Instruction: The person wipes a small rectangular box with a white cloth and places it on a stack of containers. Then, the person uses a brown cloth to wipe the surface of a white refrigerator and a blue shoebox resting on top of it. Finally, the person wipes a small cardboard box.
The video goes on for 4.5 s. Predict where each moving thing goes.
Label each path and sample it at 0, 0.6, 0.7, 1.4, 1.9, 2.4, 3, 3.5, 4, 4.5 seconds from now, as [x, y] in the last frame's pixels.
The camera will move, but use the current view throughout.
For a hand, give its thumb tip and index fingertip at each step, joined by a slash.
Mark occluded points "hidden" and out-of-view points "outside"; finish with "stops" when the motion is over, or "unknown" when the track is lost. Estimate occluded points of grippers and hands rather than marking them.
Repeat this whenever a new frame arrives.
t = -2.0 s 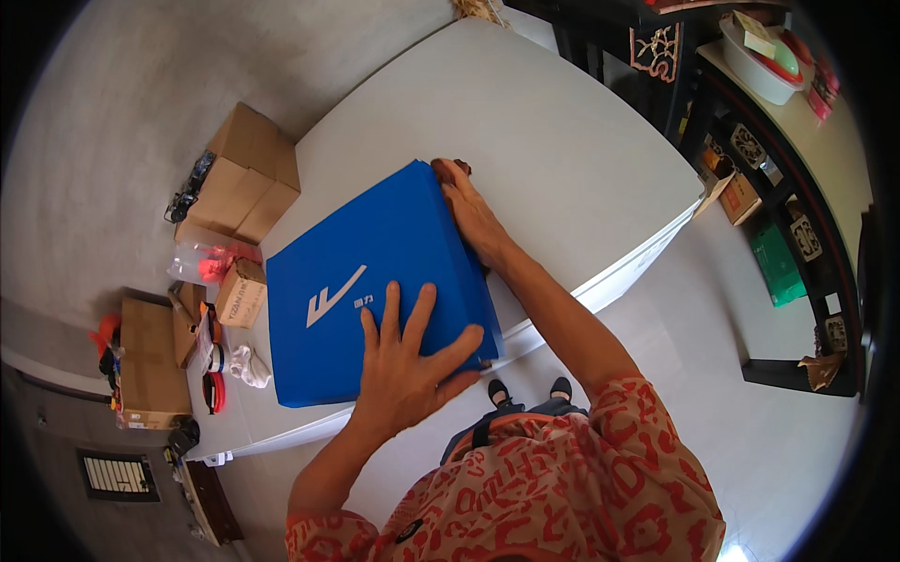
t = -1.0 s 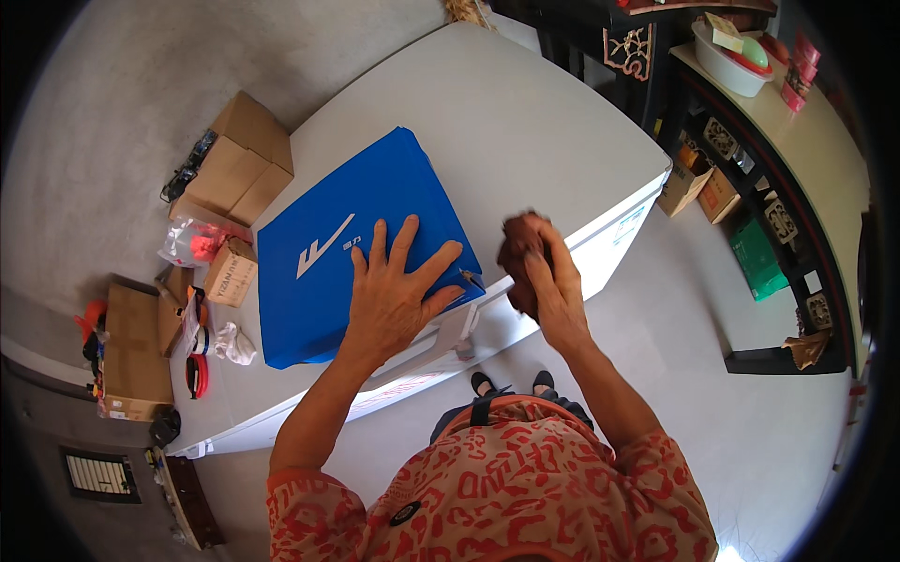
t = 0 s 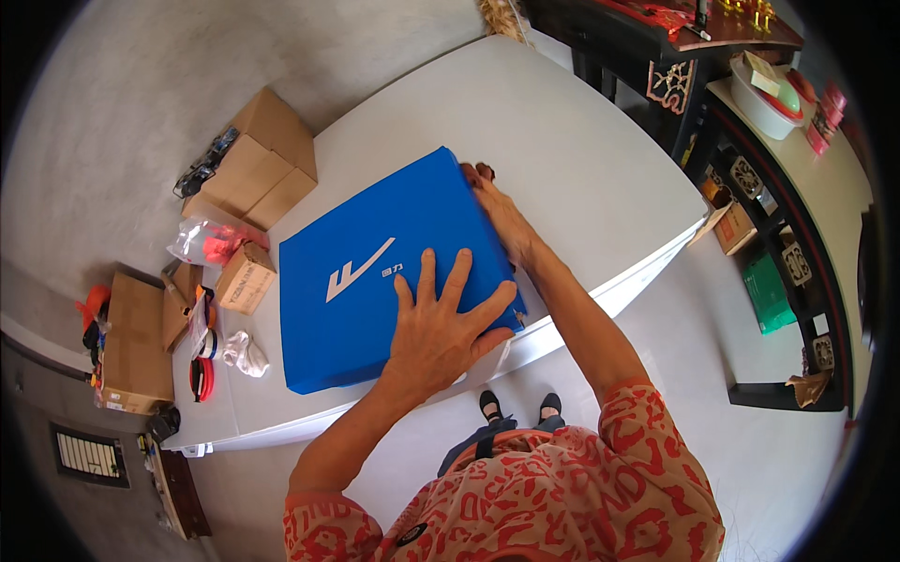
blue shoebox: [394, 270] [403, 289] [403, 289] [398, 267] [403, 268] [409, 262] [416, 250] [410, 253] stops
brown cloth: [481, 176] [574, 310] [556, 313] [557, 250] [460, 312] [481, 297] [547, 211] [443, 328] [449, 321] [529, 211]
left hand: [511, 337]/[511, 294] [428, 352]/[400, 262] [365, 347]/[329, 272] [371, 369]/[380, 329] [392, 359]/[405, 327] [386, 361]/[402, 330] [398, 354]/[410, 314] [410, 343]/[423, 311] [409, 343]/[416, 305] [401, 354]/[415, 311]
right hand: [473, 184]/[463, 173] [581, 307]/[583, 273] [561, 315]/[580, 278] [533, 251]/[564, 227] [423, 326]/[469, 287] [435, 313]/[480, 268] [522, 206]/[546, 186] [414, 345]/[431, 320] [415, 338]/[442, 292] [517, 214]/[538, 186]

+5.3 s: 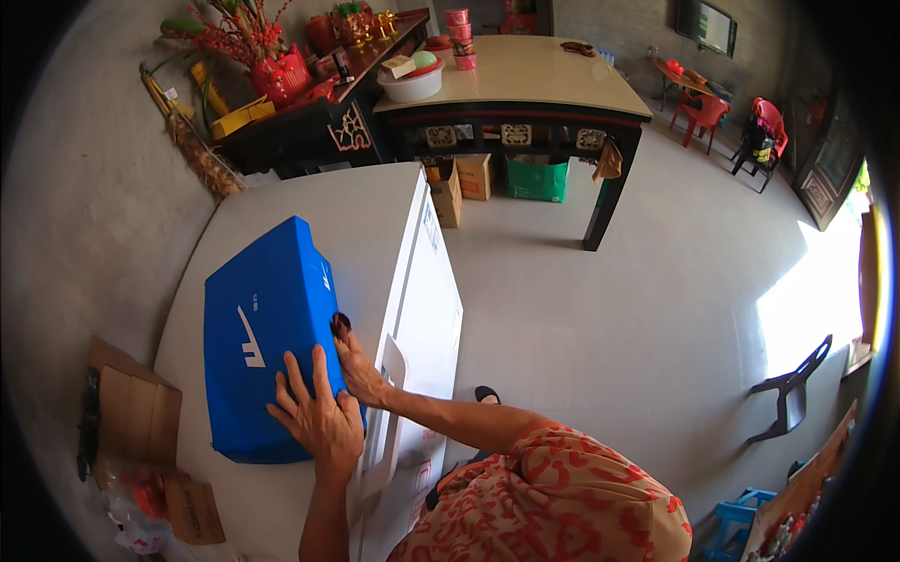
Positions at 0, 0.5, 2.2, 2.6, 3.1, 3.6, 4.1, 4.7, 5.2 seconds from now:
blue shoebox: [273, 337] [270, 345] [236, 366] [223, 379] [220, 400] [220, 395] [249, 372] [254, 340] [250, 337]
brown cloth: [342, 329] [381, 376] [297, 335] [257, 245] [238, 369] [284, 392] [269, 265] [315, 242] [323, 247]
left hand: [338, 398]/[314, 354] [338, 386]/[311, 353] [348, 388]/[313, 371] [349, 389]/[316, 371] [356, 389]/[321, 384] [339, 415]/[291, 404] [303, 440]/[247, 444] [278, 440]/[278, 463] [298, 441]/[299, 451]
right hand: [318, 363]/[318, 327] [371, 406]/[357, 383] [307, 359]/[293, 349] [264, 259]/[261, 258] [255, 382]/[242, 384] [302, 414]/[285, 415] [277, 277]/[267, 277] [290, 224]/[290, 234] [301, 228]/[298, 239]

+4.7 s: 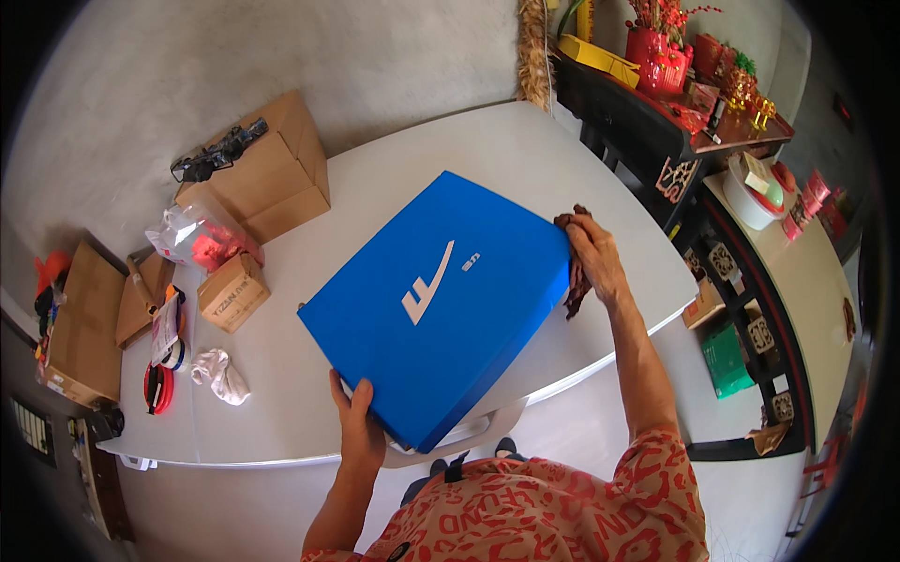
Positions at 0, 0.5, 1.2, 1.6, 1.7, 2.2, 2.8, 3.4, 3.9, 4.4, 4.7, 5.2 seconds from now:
blue shoebox: [439, 306] [438, 298] [508, 171] [510, 125] [505, 117] [484, 107] stops
brown cloth: [574, 260] [576, 276] [599, 212] [580, 162] [574, 153] [564, 146] [536, 183] [512, 219] [511, 217] [445, 279] [457, 252] [403, 302]
small cardboard box: [233, 292] [233, 292] [233, 292] [233, 292] [233, 292] [233, 292] [233, 292] [242, 295] [309, 297] [454, 282] [431, 302] [451, 280]
left hand: [361, 381]/[340, 364] [375, 395]/[366, 376] [439, 203]/[419, 221] [455, 151]/[428, 172] [450, 143]/[423, 167] [435, 133]/[417, 156] [298, 278]/[259, 278] [238, 310]/[209, 283] [312, 319]/[278, 281] [447, 323]/[413, 269] [442, 338]/[400, 280] [451, 334]/[399, 286]
right hand: [573, 223]/[562, 224] [579, 240]/[565, 239] [616, 173]/[615, 171] [592, 130]/[593, 130] [585, 123]/[587, 123] [567, 127]/[573, 118] [542, 199]/[531, 185] [520, 243]/[506, 221] [516, 238]/[504, 218] [450, 301]/[437, 274] [461, 276]/[455, 251] [417, 323]/[403, 301]

